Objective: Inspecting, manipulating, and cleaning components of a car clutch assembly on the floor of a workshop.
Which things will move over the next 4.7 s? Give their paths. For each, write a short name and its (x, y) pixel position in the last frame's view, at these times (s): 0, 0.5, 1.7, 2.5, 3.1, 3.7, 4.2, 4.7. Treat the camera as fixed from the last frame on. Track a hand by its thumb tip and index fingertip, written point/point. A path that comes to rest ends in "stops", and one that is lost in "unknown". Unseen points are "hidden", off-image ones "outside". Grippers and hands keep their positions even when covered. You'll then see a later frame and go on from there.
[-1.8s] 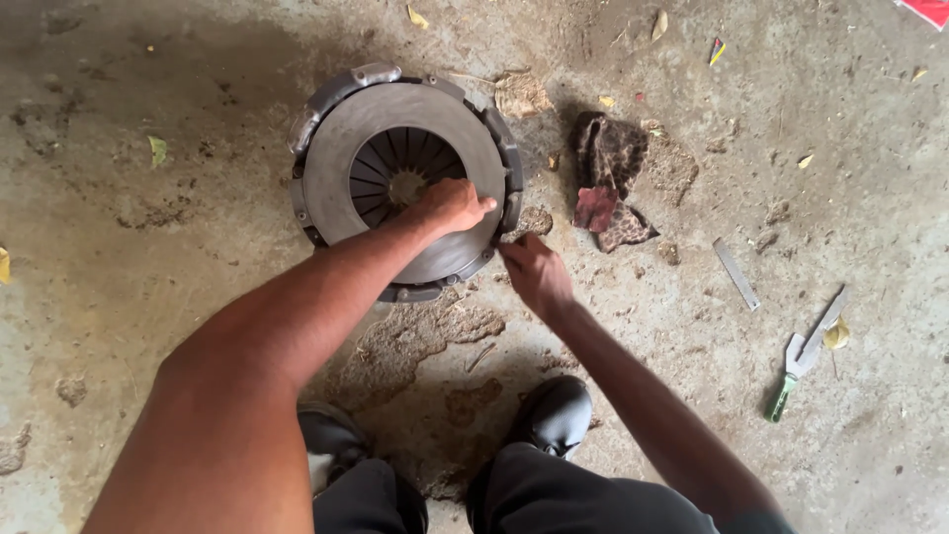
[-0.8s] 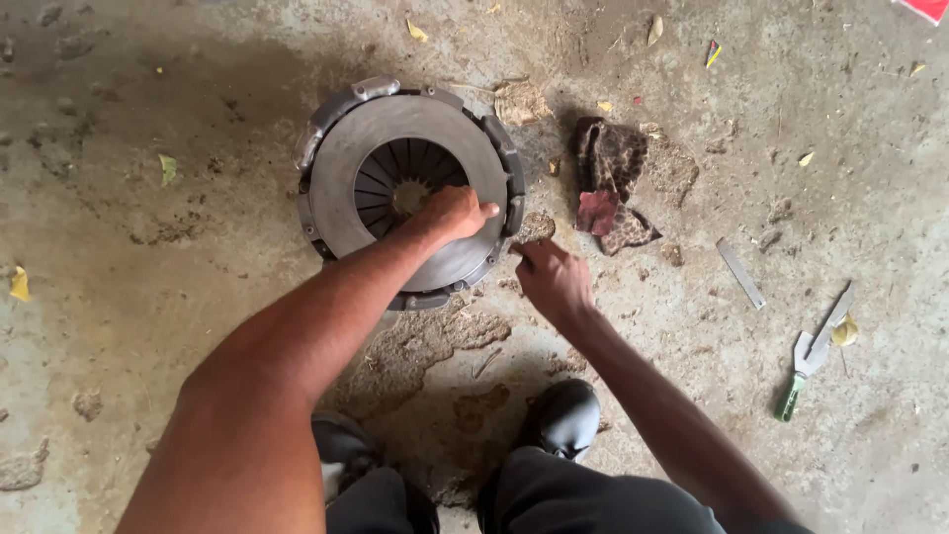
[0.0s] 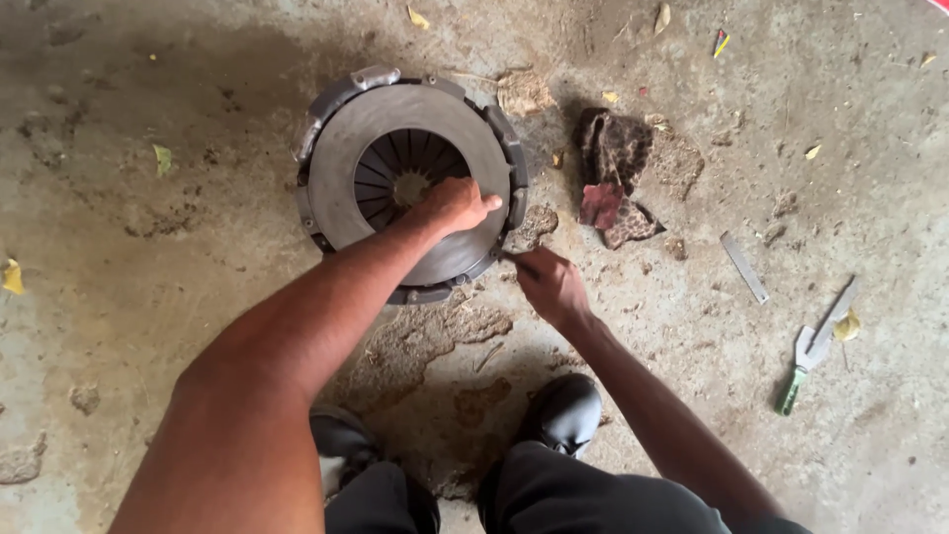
folded red sandpaper strip: (517, 263) (511, 236) (463, 289) (472, 287) (475, 281) (509, 274) (501, 216) (452, 218)
left hand: (501, 198)/(467, 204) (500, 198)/(467, 198) (498, 194)/(466, 198) (504, 194)/(475, 198) (503, 186)/(472, 198) (499, 184)/(462, 206) (433, 143)/(429, 175) (380, 128)/(363, 120)
right hand: (519, 269)/(508, 261) (517, 246)/(503, 235) (462, 290)/(455, 278) (487, 297)/(472, 289) (493, 297)/(475, 275) (520, 274)/(512, 277) (511, 209)/(509, 209) (400, 222)/(386, 214)

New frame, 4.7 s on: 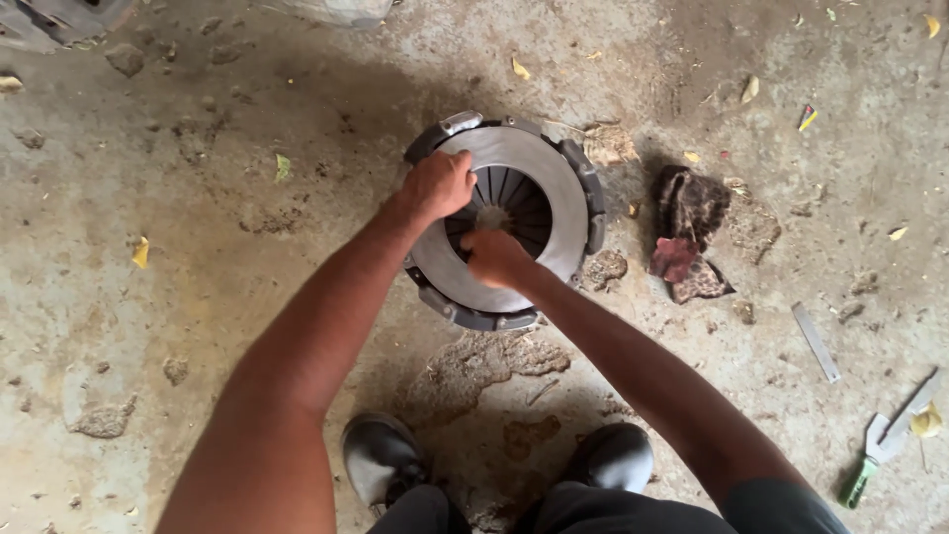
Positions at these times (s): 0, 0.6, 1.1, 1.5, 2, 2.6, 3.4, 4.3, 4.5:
round metal clutch pressure plate: (500, 218) (501, 225) (499, 228) (492, 229) (496, 232) (487, 238) (483, 237) (481, 245) (489, 248)
folded red sandpaper strip: (531, 264) (482, 260) (490, 268) (497, 275) (491, 280) hidden hidden hidden hidden
left hand: (476, 176)/(461, 167) (476, 195)/(468, 160) (462, 184)/(470, 159) (462, 175)/(458, 160) (457, 184)/(454, 172) (473, 168)/(474, 164) (458, 186)/(461, 148) (466, 203)/(478, 153) (465, 193)/(466, 144)
right hand: (479, 262)/(467, 252) (493, 266)/(487, 266) (521, 273)/(496, 273) (493, 275)/(468, 270) (465, 274)/(459, 274) (509, 282)/(504, 280) (495, 283)/(483, 282) (458, 312)/(482, 303) (453, 311)/(478, 306)

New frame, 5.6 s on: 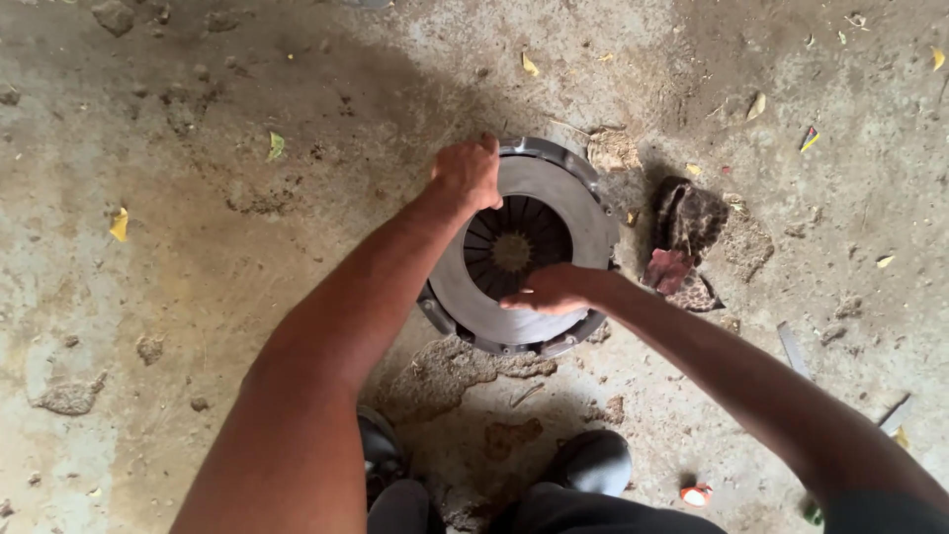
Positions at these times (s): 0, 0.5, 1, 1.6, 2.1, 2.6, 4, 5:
round metal clutch pressure plate: (516, 246) (513, 250) (508, 250) (502, 233) (503, 234) (502, 237) (510, 230) (510, 230)
dirty brown patterned rag: (688, 231) (688, 231) (688, 231) (688, 231) (688, 231) (688, 231) (694, 207) (830, 166)
left hand: (498, 208)/(483, 131) (500, 209)/(494, 129) (501, 204)/(503, 127) (458, 168)/(457, 118) (467, 177)/(462, 113) (488, 174)/(510, 116) (535, 189)/(534, 165) (725, 186)/(737, 108)
right hand: (503, 304)/(511, 308) (507, 331)/(555, 311) (499, 320)/(528, 313) (481, 310)/(504, 291) (458, 295)/(483, 291) (491, 301)/(515, 293) (716, 237)/(716, 227) (885, 124)/(858, 97)

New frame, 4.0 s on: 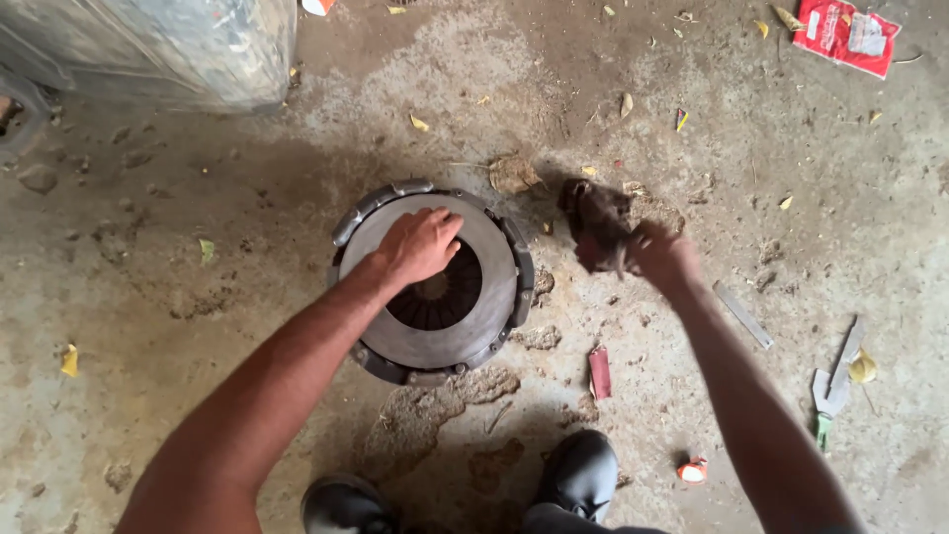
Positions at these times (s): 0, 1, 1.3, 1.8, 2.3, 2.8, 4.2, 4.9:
round metal clutch pressure plate: (433, 282) (433, 282) (433, 282) (433, 282) (433, 282) (433, 282) (447, 292) (450, 291)
dirty brown patterned rag: (601, 225) (613, 171) (579, 202) (528, 220) (487, 243) (519, 200) (425, 279) (417, 296)
left hand: (455, 247)/(450, 228) (573, 206)/(555, 146) (569, 186)/(565, 180) (537, 130)/(538, 157) (495, 155)/(493, 159) (502, 187)/(503, 193) (398, 233)/(391, 212) (405, 243)/(393, 203)
right hand: (634, 245)/(634, 236) (656, 131)/(639, 115) (676, 130)/(652, 111) (567, 217)/(551, 199) (551, 236)/(544, 233) (553, 191)/(539, 182) (440, 271)/(442, 249) (419, 278)/(416, 278)

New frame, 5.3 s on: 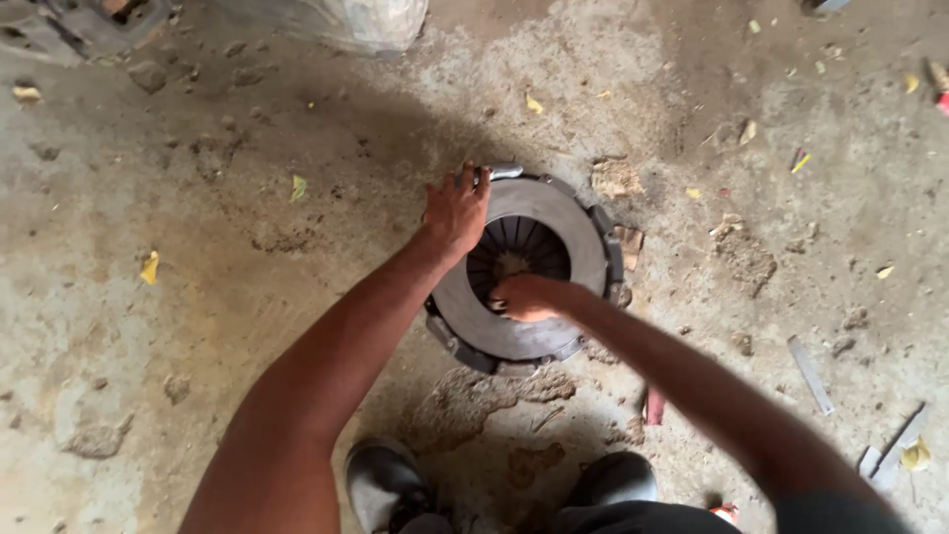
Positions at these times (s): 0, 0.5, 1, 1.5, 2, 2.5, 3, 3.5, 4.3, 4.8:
dirty brown patterned rag: (501, 303) (523, 255) (484, 264) (536, 273) (492, 265) (505, 265) (530, 231) (529, 247) (481, 310) (598, 288)
right hand: (513, 310)/(499, 311) (531, 226)/(534, 230) (486, 236)/(478, 234) (566, 241)/(553, 243) (472, 268)/(468, 253) (474, 291)/(466, 268) (566, 207)/(548, 200) (520, 280)/(503, 258) (474, 330)/(467, 320) (600, 336)/(582, 304)

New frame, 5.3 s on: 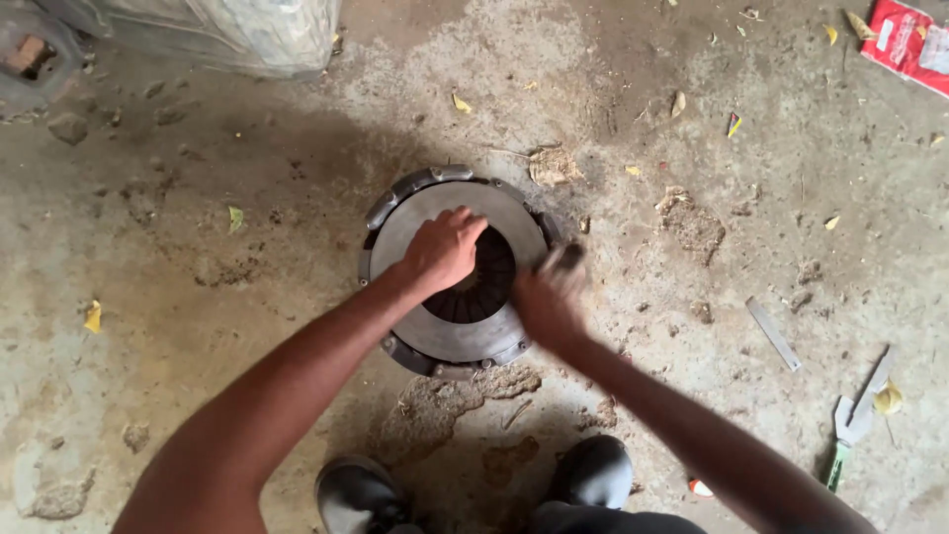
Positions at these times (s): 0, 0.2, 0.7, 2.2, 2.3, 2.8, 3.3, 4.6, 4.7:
round metal clutch pressure plate: (461, 271) (459, 271) (474, 273) (468, 284) (463, 279) (451, 272) (457, 269) (443, 234) (432, 212)
dirty brown patterned rag: (562, 267) (537, 285) (408, 233) (619, 259) (529, 258) (543, 258) (565, 291) (496, 335) (490, 275)
left hand: (468, 240)/(480, 219) (437, 225)/(441, 213) (392, 179)/(377, 166) (422, 185)/(411, 170) (430, 183)/(420, 169) (457, 205)/(451, 193) (462, 229)/(452, 223) (487, 256)/(477, 247) (486, 174)/(456, 217)
right hand: (533, 288)/(531, 264) (533, 278)/(537, 274) (405, 260)/(408, 241) (567, 297)/(561, 284) (497, 302)/(498, 272) (533, 265)/(535, 242) (567, 326)/(569, 311) (531, 314)/(515, 308) (518, 247)/(508, 227)

